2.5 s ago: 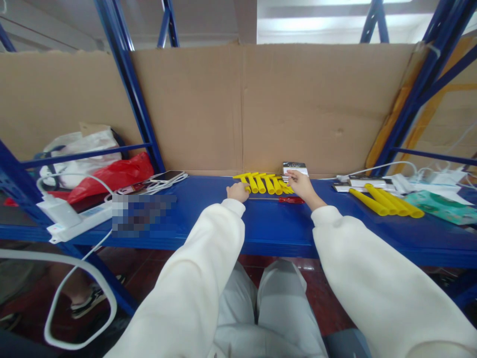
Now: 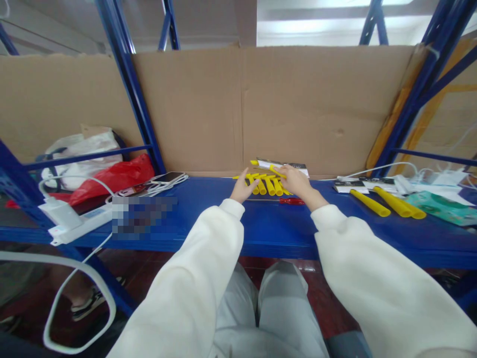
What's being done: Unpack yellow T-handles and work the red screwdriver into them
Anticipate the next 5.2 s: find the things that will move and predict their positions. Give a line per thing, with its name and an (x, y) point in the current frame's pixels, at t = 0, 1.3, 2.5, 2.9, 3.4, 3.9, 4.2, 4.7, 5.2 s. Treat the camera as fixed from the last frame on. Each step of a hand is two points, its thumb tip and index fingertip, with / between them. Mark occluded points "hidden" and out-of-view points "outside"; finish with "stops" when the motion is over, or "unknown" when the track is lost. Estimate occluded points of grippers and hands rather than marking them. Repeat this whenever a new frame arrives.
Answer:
yellow T-handle: (277, 171) (253, 186) (243, 191) (250, 195) (251, 196) (251, 196) (249, 195) (233, 196) (233, 202)
black and white packaging card: (268, 165) (257, 183) (289, 173) (295, 172) (293, 176) (293, 174) stops
left hand: (256, 180)/(252, 168) (242, 166)/(244, 172) (243, 175)/(239, 174) (253, 180)/(249, 176) (257, 183)/(251, 177) (255, 182)/(252, 177) (252, 180)/(252, 177) (237, 178)/(243, 181) (240, 185)/(242, 185)
right hand: (281, 178)/(270, 168) (266, 181)/(272, 189) (296, 169)/(301, 170) (304, 169)/(306, 167) (300, 171)/(301, 171) (304, 171)/(305, 171) (306, 174)/(303, 173) (288, 206)/(289, 202) (282, 203)/(282, 202)

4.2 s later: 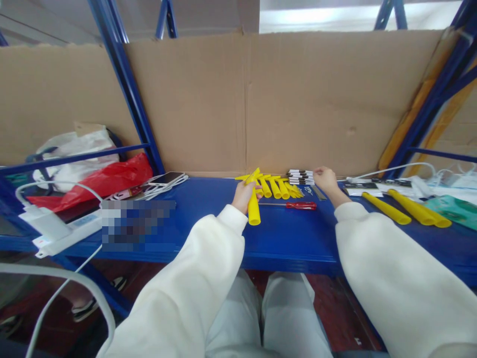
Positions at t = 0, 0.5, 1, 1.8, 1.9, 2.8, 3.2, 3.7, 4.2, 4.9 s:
yellow T-handle: (253, 199) (236, 198) (236, 204) (236, 204) (236, 204) (238, 206) stops
red screwdriver: (293, 205) (294, 205) (293, 203) (294, 189) (295, 187) (295, 187) (295, 188) (293, 192) (294, 194) (295, 196)
left hand: (256, 181)/(256, 178) (240, 179)/(246, 183) (243, 186)/(245, 186) (242, 188)/(237, 182) (244, 186)/(238, 180) (246, 187)/(242, 182) (243, 189)/(241, 182) (244, 192)/(242, 185) stops
right hand: (313, 175)/(309, 173) (295, 209)/(296, 205) (288, 206)/(288, 205) (294, 191)/(292, 188) (293, 190)/(292, 187) (294, 189)/(292, 187) (294, 189)/(292, 187) (292, 194)/(292, 191) stops

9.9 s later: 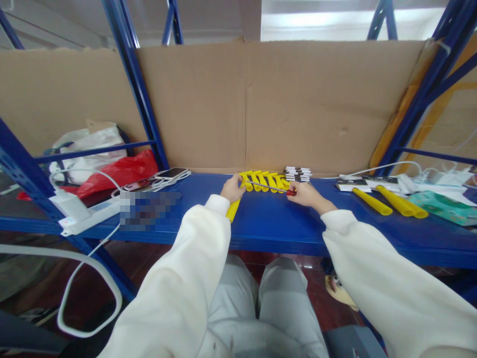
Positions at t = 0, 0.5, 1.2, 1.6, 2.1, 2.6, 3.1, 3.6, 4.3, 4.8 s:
red screwdriver: (289, 192) (290, 190) (290, 189) (290, 190) (291, 190) (291, 195) (290, 198) (291, 202) stops
right hand: (290, 195)/(288, 193) (289, 192)/(290, 194) (289, 192)/(290, 194) (290, 194)/(289, 193) (291, 194)/(290, 193) (287, 198)/(290, 196) (284, 201)/(289, 202) (267, 199)/(264, 191) (246, 195)/(243, 199) (249, 195)/(245, 198)

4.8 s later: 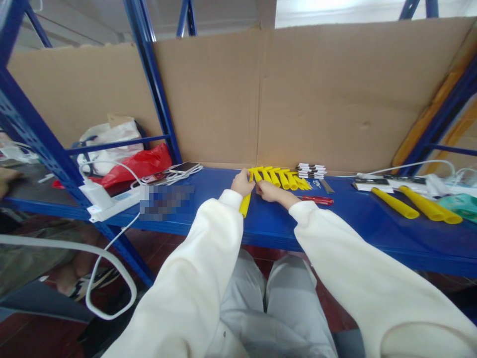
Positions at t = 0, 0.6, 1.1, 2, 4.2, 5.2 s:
yellow T-handle: (247, 197) (246, 198) (246, 198) (247, 191) (260, 175) (279, 182)
left hand: (252, 182)/(252, 177) (252, 182)/(252, 176) (253, 183)/(252, 177) (252, 173)/(249, 168) (260, 178)/(271, 177) (271, 186)/(280, 187)
right hand: (259, 191)/(255, 194) (260, 186)/(256, 188) (294, 173)/(292, 174) (327, 181)/(323, 180) (321, 176)/(316, 183) (292, 184)/(294, 188)

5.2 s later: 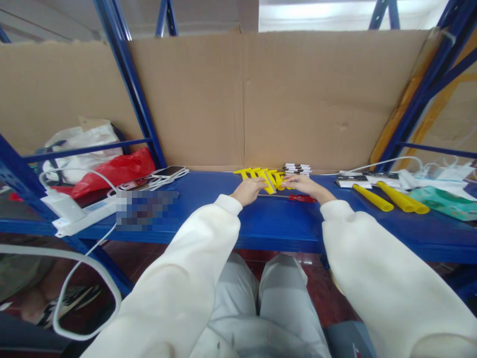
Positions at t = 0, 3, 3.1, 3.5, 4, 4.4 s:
right hand: (279, 185)/(282, 188) (313, 185)/(317, 183) (313, 183)/(319, 180) (286, 180)/(280, 169) (275, 185)/(263, 176) (274, 186)/(264, 178)

